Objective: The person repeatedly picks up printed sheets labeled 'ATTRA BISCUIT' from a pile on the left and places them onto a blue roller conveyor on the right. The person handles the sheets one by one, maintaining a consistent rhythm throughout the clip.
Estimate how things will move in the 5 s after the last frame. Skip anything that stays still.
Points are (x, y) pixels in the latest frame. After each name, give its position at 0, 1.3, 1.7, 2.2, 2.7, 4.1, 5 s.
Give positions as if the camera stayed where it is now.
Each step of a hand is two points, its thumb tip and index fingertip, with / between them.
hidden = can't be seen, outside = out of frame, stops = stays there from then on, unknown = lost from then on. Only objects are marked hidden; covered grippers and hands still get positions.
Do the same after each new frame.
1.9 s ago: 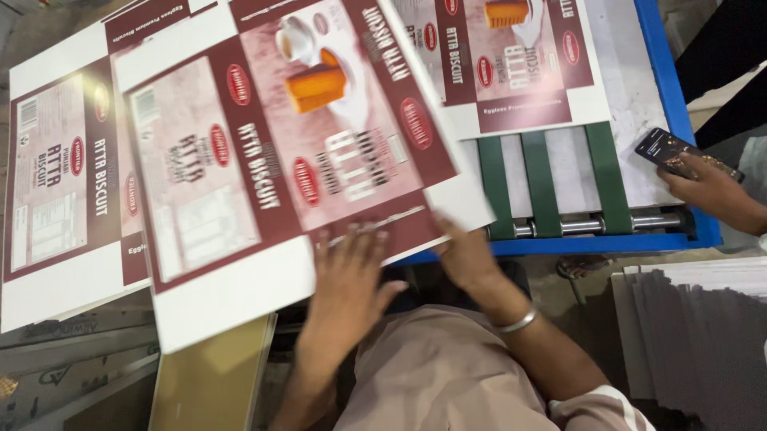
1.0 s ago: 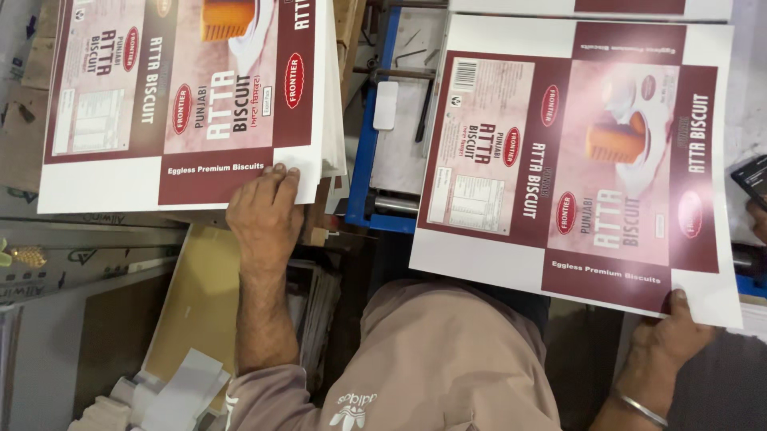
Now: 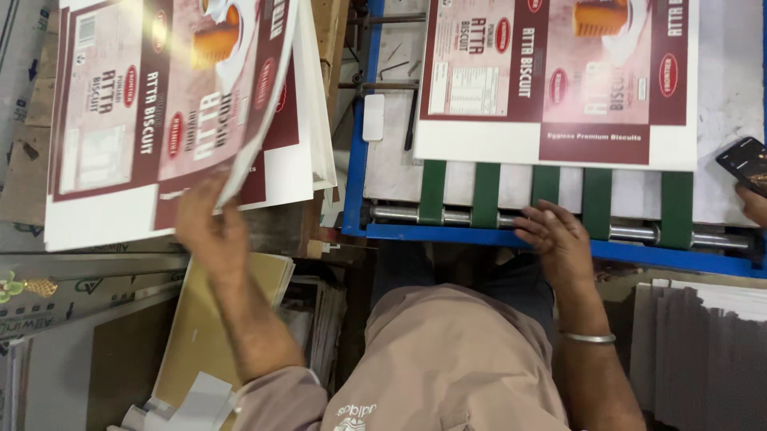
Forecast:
printed biscuit carton sheet: (170, 96) (549, 155) (561, 106) (641, 19) (641, 19) hidden hidden
printed biscuit carton sheet: hidden (184, 96) (184, 96) (201, 83) (358, 78) (567, 95) (617, 38)
left hand: (240, 198)/(235, 171) (285, 197)/(292, 178) (295, 209)/(296, 181) (242, 182)/(242, 157) (437, 238)/(433, 195) (284, 206)/(285, 173) (436, 271)/(430, 222)
right hand: (547, 211)/(538, 201) (669, 274)/(686, 257) (675, 209)/(681, 199) (578, 211)/(568, 203) (482, 193)/(475, 181) (666, 200)/(667, 192) (540, 199)/(531, 187)

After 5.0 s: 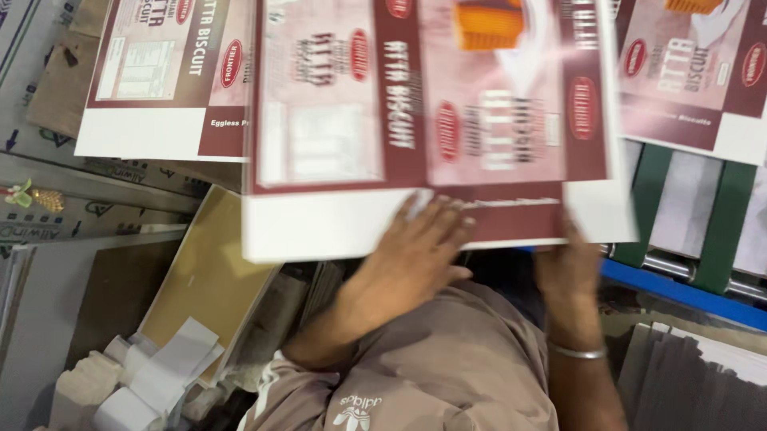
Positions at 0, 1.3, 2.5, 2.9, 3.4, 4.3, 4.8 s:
printed biscuit carton sheet: (180, 54) (180, 54) (533, 83) (658, 99) (634, 118) outside outside
printed biscuit carton sheet: (431, 90) (619, 107) (708, 22) hidden hidden hidden hidden
printed biscuit carton sheet: hidden hidden (268, 22) (268, 22) (268, 22) (264, 35) (471, 94)
left hand: (460, 269)/(462, 218) (309, 171)/(319, 146) (438, 236)/(434, 186) (331, 162)/(340, 132) (335, 178)/(338, 144) (317, 165)/(307, 135) (429, 226)/(423, 182)
right hand: (571, 210)/(563, 197) (686, 226)/(684, 219) (616, 208)/(624, 189) (720, 240)/(737, 227) (703, 271)/(721, 261) (561, 215)/(550, 201) (608, 210)/(618, 193)

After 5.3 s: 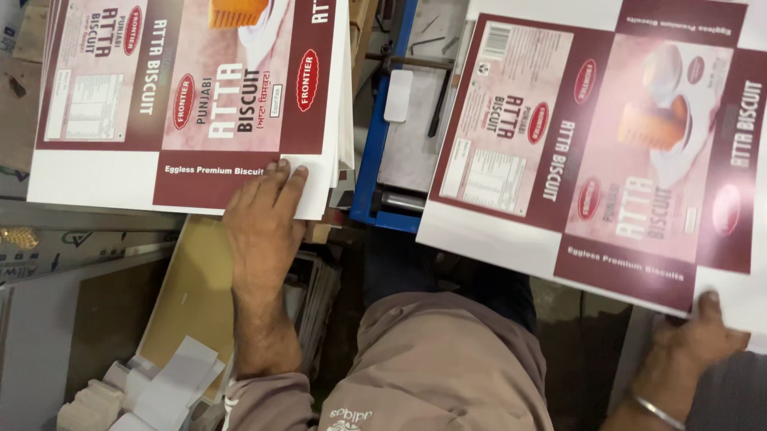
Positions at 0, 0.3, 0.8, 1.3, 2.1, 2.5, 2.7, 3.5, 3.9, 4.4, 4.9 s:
printed biscuit carton sheet: (599, 150) (597, 158) (617, 87) (626, 46) hidden hidden hidden hidden hidden hidden hidden
printed biscuit carton sheet: (186, 72) (186, 72) (186, 72) (276, 71) (608, 132) (598, 167) (609, 142) (669, 54) (669, 54) hidden hidden
printed biscuit carton sheet: hidden hidden hidden (199, 70) (199, 70) (199, 70) (199, 70) (266, 86) (436, 103) (604, 139) (606, 154)
left hand: (293, 204)/(300, 166) (319, 213)/(300, 168) (310, 228)/(304, 181) (340, 204)/(346, 171) (298, 192)/(307, 161) (302, 204)/(294, 164) (304, 195)/(295, 168) (360, 219)/(357, 179) (410, 242)/(398, 190) (307, 176)/(308, 152) (308, 194)/(312, 170)
right hand: (712, 292)/(735, 281) (711, 302)/(738, 282) (664, 223)/(657, 219) (521, 239)/(517, 213) (730, 266)/(759, 267) (715, 313)/(734, 295) (724, 280)/(735, 268) (500, 236)/(489, 212) (591, 216)/(606, 198) (729, 279)/(750, 269) (732, 294)/(748, 277)

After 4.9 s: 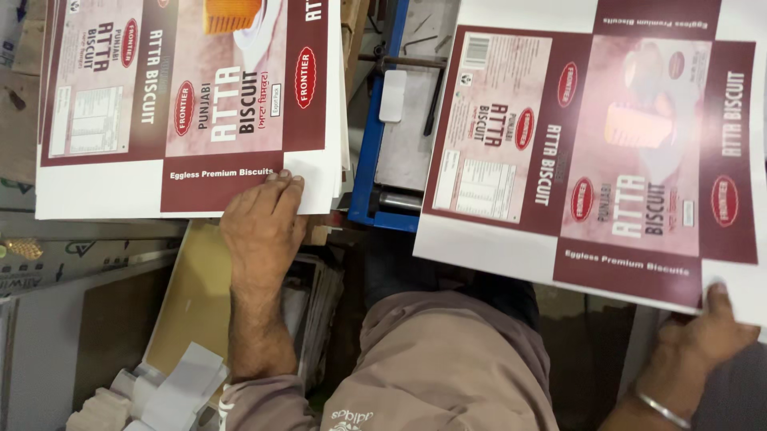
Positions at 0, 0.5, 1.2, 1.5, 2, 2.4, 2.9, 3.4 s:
printed biscuit carton sheet: (593, 153) (615, 93) (693, 34) (693, 34) (693, 34) hidden hidden hidden
printed biscuit carton sheet: (189, 78) (189, 78) (374, 103) (528, 111) (602, 164) (611, 129) (728, 34) (728, 34)
printed biscuit carton sheet: hidden hidden (188, 72) (188, 72) (188, 72) (188, 72) (196, 58) (352, 81)
left hand: (296, 202)/(299, 179) (303, 212)/(299, 180) (488, 333)/(495, 289) (433, 419)/(463, 386) (355, 305)/(338, 279) (293, 195)/(295, 165) (267, 207)/(266, 171) (431, 248)/(430, 209)
right hand: (721, 288)/(737, 271) (645, 229)/(634, 222) (506, 222)/(505, 202) (660, 225)/(684, 209) (711, 300)/(727, 288) (710, 258)/(725, 253) (589, 233)/(580, 223) (473, 227)/(459, 205)

